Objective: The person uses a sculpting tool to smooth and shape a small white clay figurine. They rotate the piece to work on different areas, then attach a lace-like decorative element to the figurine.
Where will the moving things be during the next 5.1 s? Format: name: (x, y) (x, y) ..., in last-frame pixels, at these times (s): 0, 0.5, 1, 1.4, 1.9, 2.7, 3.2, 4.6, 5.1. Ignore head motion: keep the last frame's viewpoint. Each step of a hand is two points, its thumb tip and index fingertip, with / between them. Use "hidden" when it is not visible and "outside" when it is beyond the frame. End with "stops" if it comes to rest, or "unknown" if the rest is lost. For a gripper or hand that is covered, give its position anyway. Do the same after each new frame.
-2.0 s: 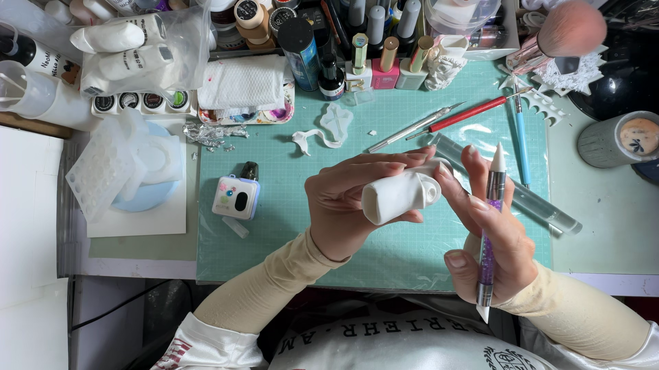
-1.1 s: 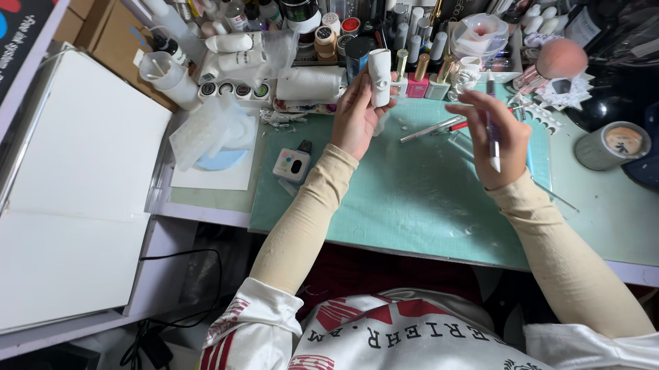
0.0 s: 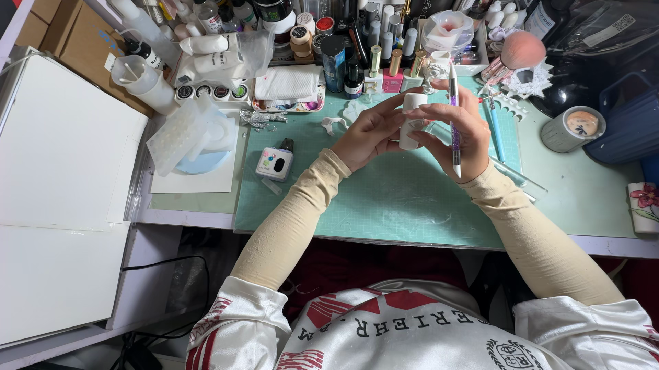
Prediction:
white clay figurine: (413, 120) (397, 101) (398, 103) (402, 111) (408, 118) (411, 125) (392, 106) (388, 96) (404, 116)
purple double-ended sculpting tool: (454, 119) (445, 133) (454, 126) (456, 130) (464, 128) (459, 129) (432, 154) (429, 127) (472, 110)
left hand: (400, 116)/(412, 92) (383, 102)/(389, 68) (384, 104)/(391, 69) (388, 110)/(399, 77) (395, 116)/(410, 83) (402, 121)/(414, 88) (373, 100)/(394, 77) (373, 95)/(379, 64) (393, 111)/(406, 89)
right hand: (412, 133)/(421, 107) (412, 138)/(430, 96) (423, 132)/(439, 88) (430, 139)/(438, 95) (439, 139)/(446, 96) (436, 139)/(434, 101) (402, 172)/(401, 146) (392, 143)/(412, 81) (446, 92)/(444, 58)

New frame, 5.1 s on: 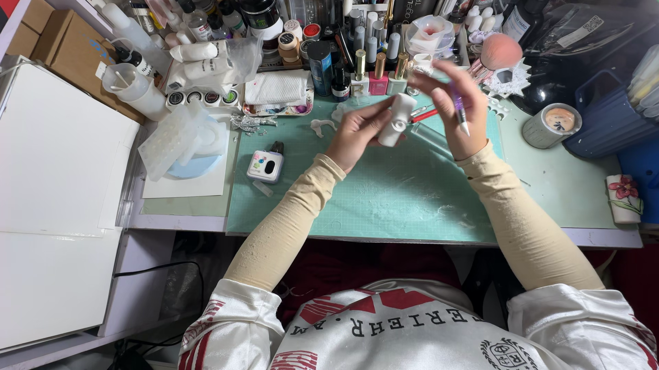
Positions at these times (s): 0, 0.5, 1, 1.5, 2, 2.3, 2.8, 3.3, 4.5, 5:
white clay figurine: (396, 120) (400, 128) (394, 121) (397, 126) (401, 129) (404, 135) (350, 92) (377, 102) (381, 139) (372, 160)
purple double-ended sculpting tool: (456, 105) (444, 117) (450, 110) (448, 110) (452, 111) (446, 115) (385, 154) (382, 132) stops
oval white lace frame: hidden hidden hidden hidden hidden hidden hidden hidden (415, 176) (401, 183)
round white lace frame: hidden hidden hidden hidden hidden hidden hidden hidden (415, 176) (400, 183)
rectangular white lace frame: (506, 78) (506, 78) (506, 78) (506, 78) (506, 78) (506, 78) (506, 78) (508, 78) (426, 148) (409, 152)
left hand: (386, 115)/(398, 96) (393, 120)/(406, 108) (380, 112)/(399, 106) (385, 117)/(404, 108) (391, 123)/(406, 109) (400, 128)/(411, 112) (337, 92)/(336, 62) (366, 99)/(371, 71) (370, 133)/(380, 110) (363, 154)/(370, 130)
right hand: (433, 93)/(431, 64) (417, 104)/(408, 97) (424, 105)/(416, 91) (420, 116)/(423, 115) (426, 105)/(420, 111) (419, 110)/(422, 114) (392, 167)/(383, 140) (520, 92)/(522, 76) (425, 196)/(424, 186) (430, 191)/(438, 181)

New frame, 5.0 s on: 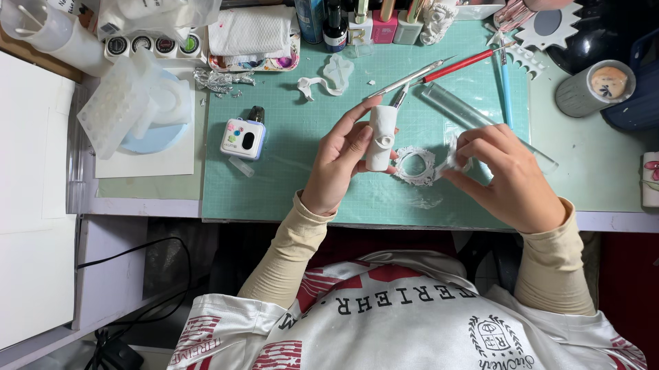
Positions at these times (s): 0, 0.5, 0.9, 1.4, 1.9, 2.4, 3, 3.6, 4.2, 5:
oval white lace frame: (415, 165) (415, 165) (412, 165) (420, 153) (409, 153) (412, 154) (427, 156) (423, 177) (394, 150) (394, 146)
round white lace frame: (415, 165) (415, 165) (415, 165) (419, 155) (406, 154) stops
rectangular white lace frame: (451, 159) (451, 157) (440, 167) stops
left hand: (369, 131)/(379, 96) (363, 127)/(373, 96) (367, 131)/(375, 99) (365, 133)/(374, 100) (368, 134)/(382, 108) (365, 135)/(377, 108) (364, 133)/(372, 100) (371, 139)/(384, 108) (397, 173)/(390, 109) (399, 174)/(387, 104)
right hand: (448, 174)/(461, 163) (441, 155)/(460, 143) (421, 164)/(425, 150) (437, 151)/(444, 139) (423, 151)/(426, 140) (431, 155)/(437, 143) (457, 138)/(442, 136) (442, 147)/(433, 150) (406, 128)/(399, 121) (402, 120)/(400, 111)

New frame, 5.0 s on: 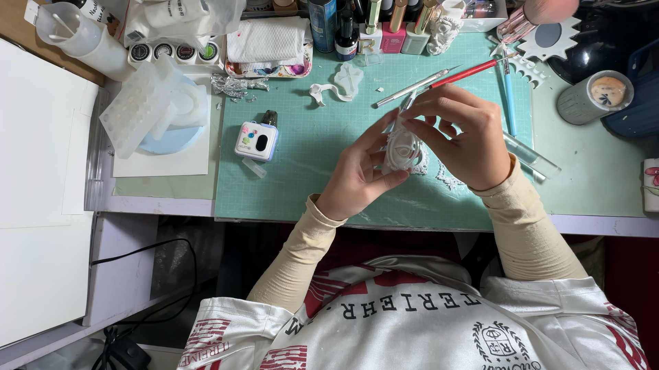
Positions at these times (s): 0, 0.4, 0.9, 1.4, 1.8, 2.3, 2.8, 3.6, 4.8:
white clay figurine: (399, 147) (394, 138) (397, 139) (397, 139) (396, 139) (391, 137) (389, 136) (384, 126) (380, 126)
oval white lace frame: (403, 148) (394, 142) (399, 143) (398, 143) (397, 143) (392, 141) (390, 140) (387, 133) (384, 133)
left hand: (407, 175)/(396, 107) (403, 171)/(391, 118) (405, 172)/(393, 123) (402, 170)/(391, 122) (404, 171)/(394, 125) (371, 144)/(384, 117) (372, 146)/(381, 119) (373, 149)/(371, 119) (370, 148)/(372, 113)
right hand: (411, 123)/(410, 114) (428, 130)/(421, 113) (421, 137)/(411, 118) (418, 145)/(414, 121) (416, 143)/(414, 122) (404, 163)/(411, 116) (398, 163)/(403, 117) (386, 153)/(406, 103) (382, 154)/(395, 112)

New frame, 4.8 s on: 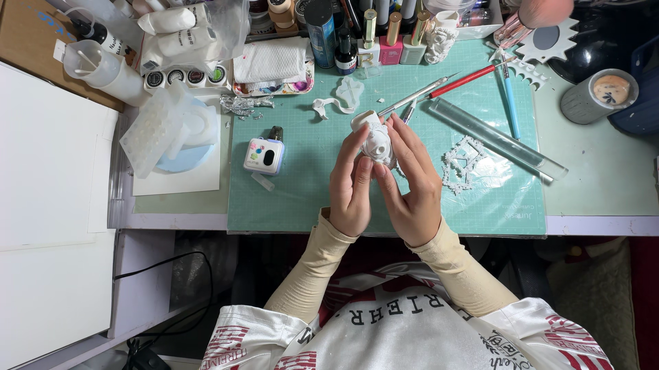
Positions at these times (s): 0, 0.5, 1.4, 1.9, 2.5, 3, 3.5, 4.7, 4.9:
white clay figurine: (374, 139) (372, 139) (369, 141) (377, 143) (398, 153) (396, 152) (390, 147) stops
oval white lace frame: (378, 145) (376, 145) (373, 146) (378, 148) (399, 159) (397, 158) (393, 152) stops
left hand: (365, 160)/(366, 126) (364, 158)/(365, 124) (361, 161)/(361, 126) (370, 170)/(362, 125) (398, 182)/(384, 131) (391, 177)/(363, 125) (379, 164)/(360, 119) (375, 161)/(381, 148) (374, 159)/(382, 150)
right hand: (378, 165)/(387, 124) (377, 167)/(395, 125) (386, 169)/(389, 129) (382, 172)/(389, 131) (409, 176)/(411, 134) (409, 175)/(414, 134) (397, 180)/(410, 131) (392, 178)/(400, 141) (395, 177)/(417, 132)

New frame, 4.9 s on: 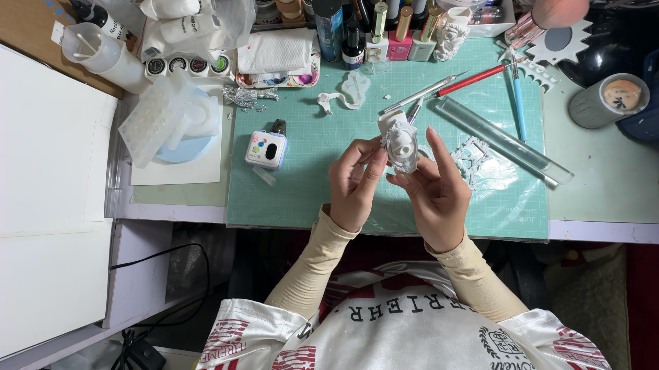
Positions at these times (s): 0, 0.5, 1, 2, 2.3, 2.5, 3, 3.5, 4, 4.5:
left hand: (383, 155)/(391, 146) (380, 159)/(388, 149) (383, 160)/(387, 149) (384, 157)/(376, 130) (382, 155)/(371, 125) (381, 154)/(370, 123) (383, 156)/(371, 119) (390, 160)/(385, 124) (393, 166)/(395, 133) (392, 175)/(395, 136)
right hand: (404, 174)/(428, 129) (403, 176)/(417, 136) (398, 178)/(416, 137) (408, 178)/(418, 140) (404, 177)/(414, 140) (403, 178)/(414, 139) (404, 183)/(415, 142) (412, 176)/(415, 141) (417, 177)/(419, 142) (414, 182)/(419, 147)

